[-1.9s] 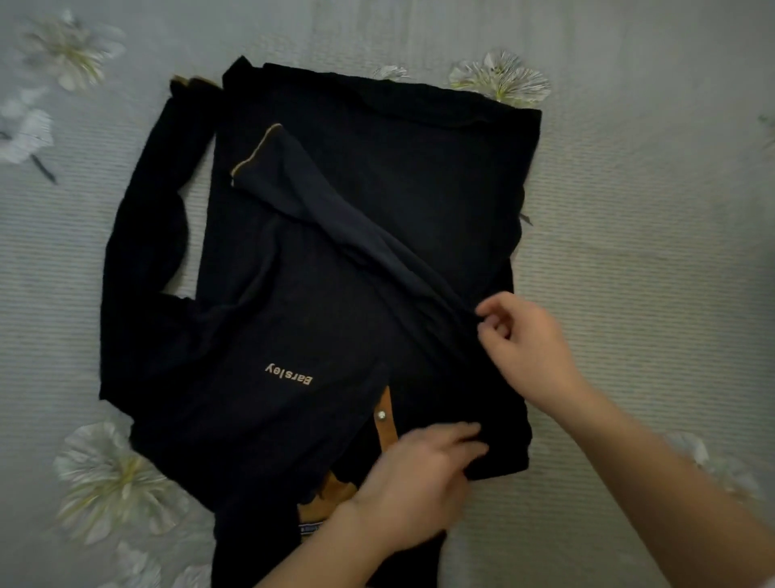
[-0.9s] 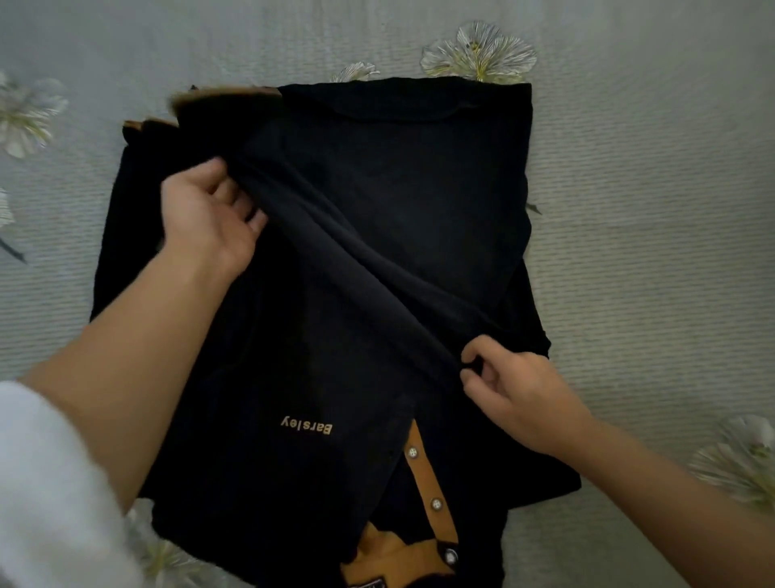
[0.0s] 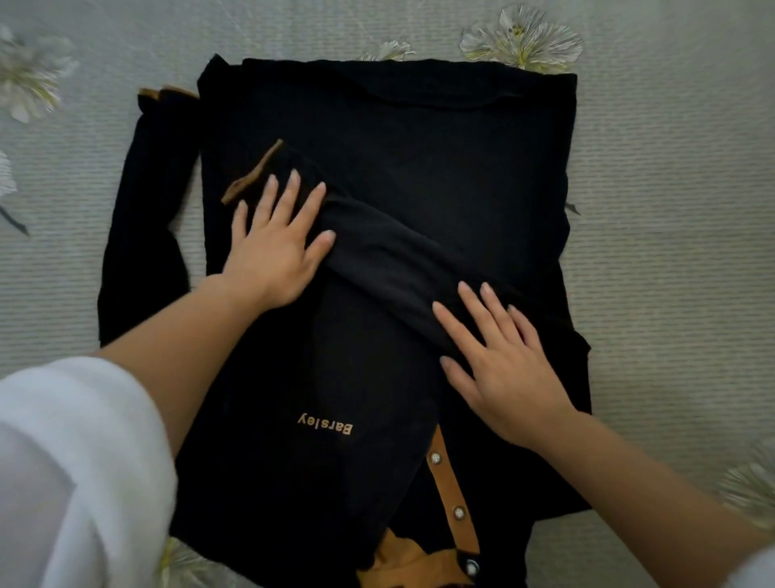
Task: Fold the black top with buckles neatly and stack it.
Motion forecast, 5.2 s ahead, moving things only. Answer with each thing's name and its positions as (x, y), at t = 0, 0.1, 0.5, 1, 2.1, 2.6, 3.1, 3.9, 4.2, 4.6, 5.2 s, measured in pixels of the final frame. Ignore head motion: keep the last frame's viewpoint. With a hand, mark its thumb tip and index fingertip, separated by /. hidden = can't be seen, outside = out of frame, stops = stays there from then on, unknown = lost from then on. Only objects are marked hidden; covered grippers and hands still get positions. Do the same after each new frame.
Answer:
black long-sleeved top with tan trim: (381, 315) (381, 318) (374, 332) (318, 344) (388, 322) (387, 327) (386, 323) (387, 342) (387, 342) (386, 352) (392, 552)
left hand: (329, 227)/(320, 181) (309, 224)/(297, 173) (62, 300)/(77, 318) outside (264, 498)/(257, 411) (241, 503)/(281, 407) (259, 507)/(314, 444) (263, 541)/(264, 457) outside/(303, 520) (265, 582)/(324, 521) outside
right hand: (446, 357)/(440, 303) (442, 357)/(438, 301) (265, 413)/(262, 329) (237, 401)/(275, 302) (409, 264)/(417, 272) (487, 224)/(486, 194) (539, 214)/(535, 203) (509, 516)/(511, 426) outside/(500, 528) (521, 583)/(489, 502) outside

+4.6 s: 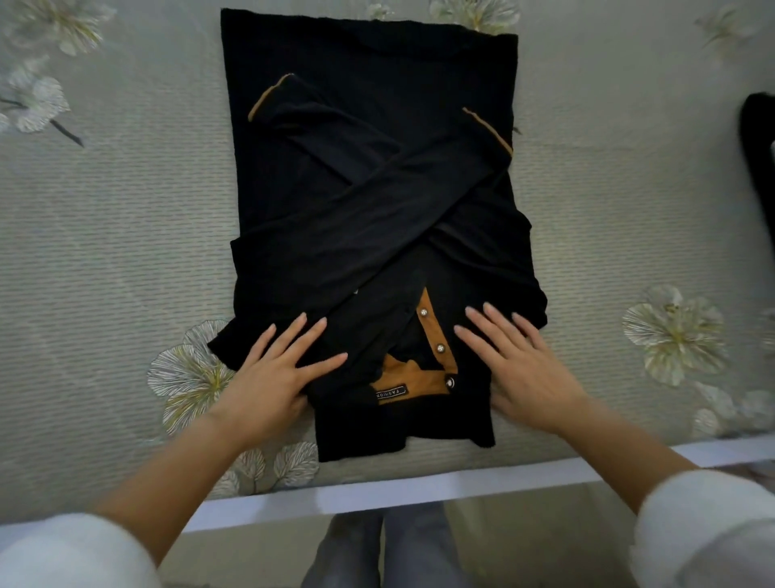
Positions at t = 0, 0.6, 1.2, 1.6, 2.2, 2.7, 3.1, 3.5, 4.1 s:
black long-sleeved top with tan trim: (381, 230) (396, 332) (399, 255) (397, 245) (399, 234) (390, 233) (390, 230) (386, 225) (290, 244)
left hand: (296, 400)/(339, 356) (354, 446)/(331, 452) (313, 165)/(308, 185) (316, 187)/(309, 196) (442, 310)/(446, 265) (483, 339)/(500, 290) (520, 339)/(510, 267) (506, 299)/(509, 270) (254, 314)/(252, 291)
right hand: (487, 391)/(462, 335) (511, 416)/(518, 432) (500, 209)/(488, 211) (465, 199)/(482, 195) (488, 209)/(486, 199) (493, 159)/(500, 165) (535, 154)/(548, 182) (487, 180)/(488, 176) (237, 141)/(245, 131)

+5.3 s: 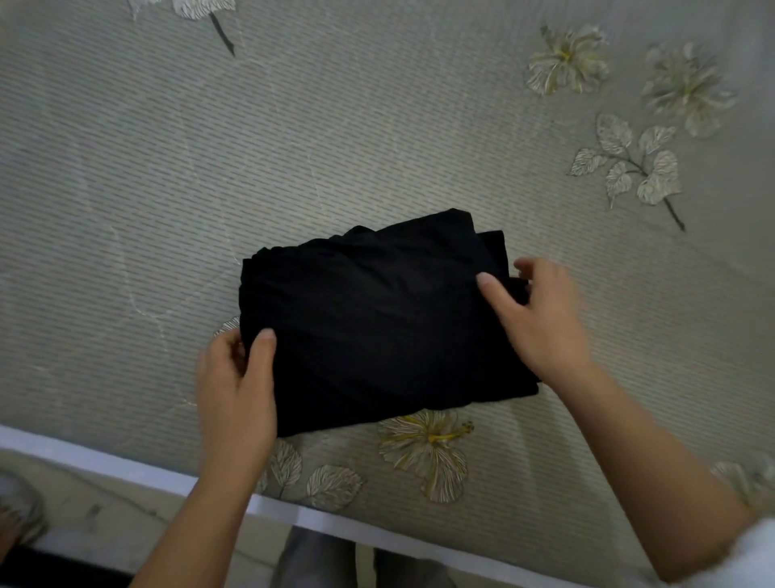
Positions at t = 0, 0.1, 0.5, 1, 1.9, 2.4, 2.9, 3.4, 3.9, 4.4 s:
black long-sleeved top with tan trim: (381, 325) (381, 323) (386, 327) (387, 322) (430, 379) outside outside outside outside outside
left hand: (273, 324)/(263, 325) (277, 316)/(271, 320) (273, 313)/(239, 289) (339, 293)/(324, 246) (298, 366)/(305, 346) outside outside outside outside outside
right hand: (483, 274)/(508, 264) (464, 278)/(481, 279) (507, 269)/(519, 264) (451, 247)/(456, 240) (559, 378)/(564, 355) outside outside outside outside outside

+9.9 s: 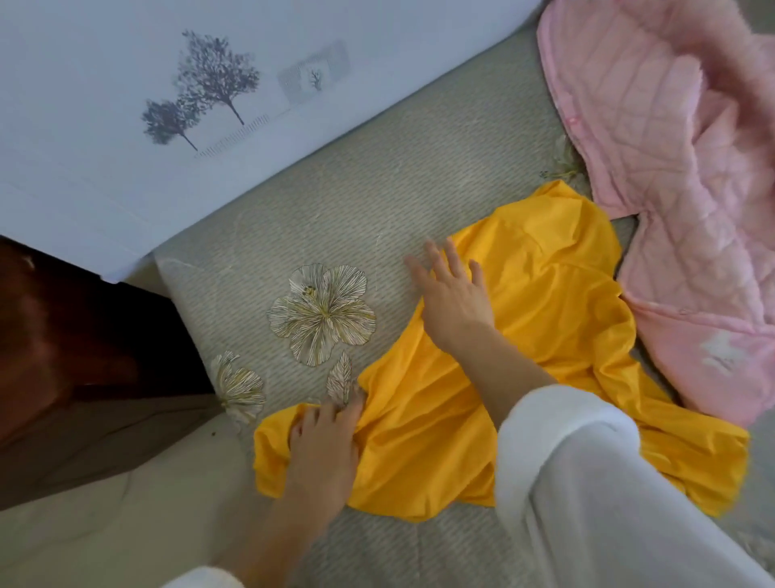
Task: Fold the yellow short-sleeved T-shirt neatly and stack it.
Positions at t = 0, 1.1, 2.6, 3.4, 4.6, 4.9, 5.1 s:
yellow short-sleeved T-shirt: (509, 346) outside hidden outside outside outside outside

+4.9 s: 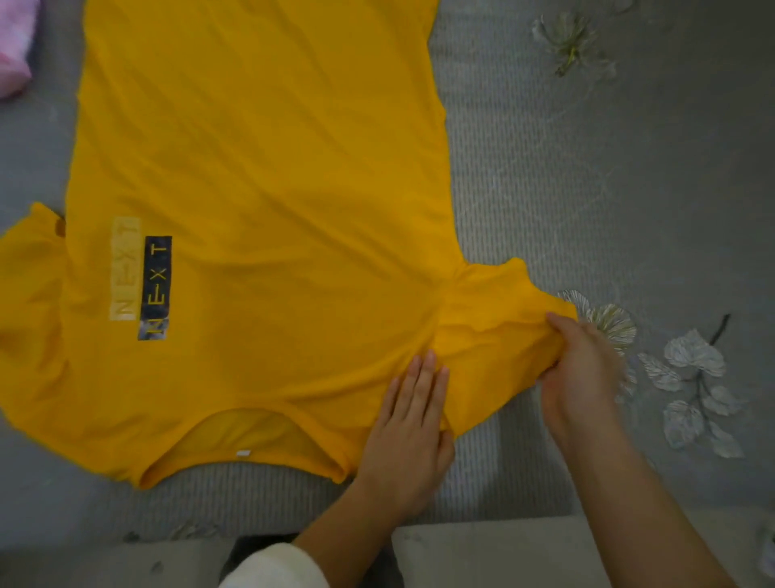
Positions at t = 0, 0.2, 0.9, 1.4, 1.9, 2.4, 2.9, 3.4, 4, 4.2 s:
yellow short-sleeved T-shirt: (260, 218) (257, 219) (261, 214) (257, 212) (230, 213) (246, 224) (267, 221) (271, 365) (274, 269) (281, 246)
left hand: (444, 434)/(436, 373) (426, 444)/(413, 397) (33, 379)/(12, 357) outside (80, 376)/(76, 365) (111, 488)/(132, 390) (134, 449)/(174, 370) (108, 548)/(159, 535) (127, 195)/(150, 217) (128, 107)/(145, 119)
right hand: (542, 314)/(539, 322) (451, 307)/(437, 298) (202, 385)/(204, 317) (134, 447)/(128, 331) (148, 413)/(170, 338) (303, 437)/(320, 364) (396, 420)/(376, 378) (448, 519)/(458, 540) (417, 199)/(407, 212) (410, 123)/(402, 131)

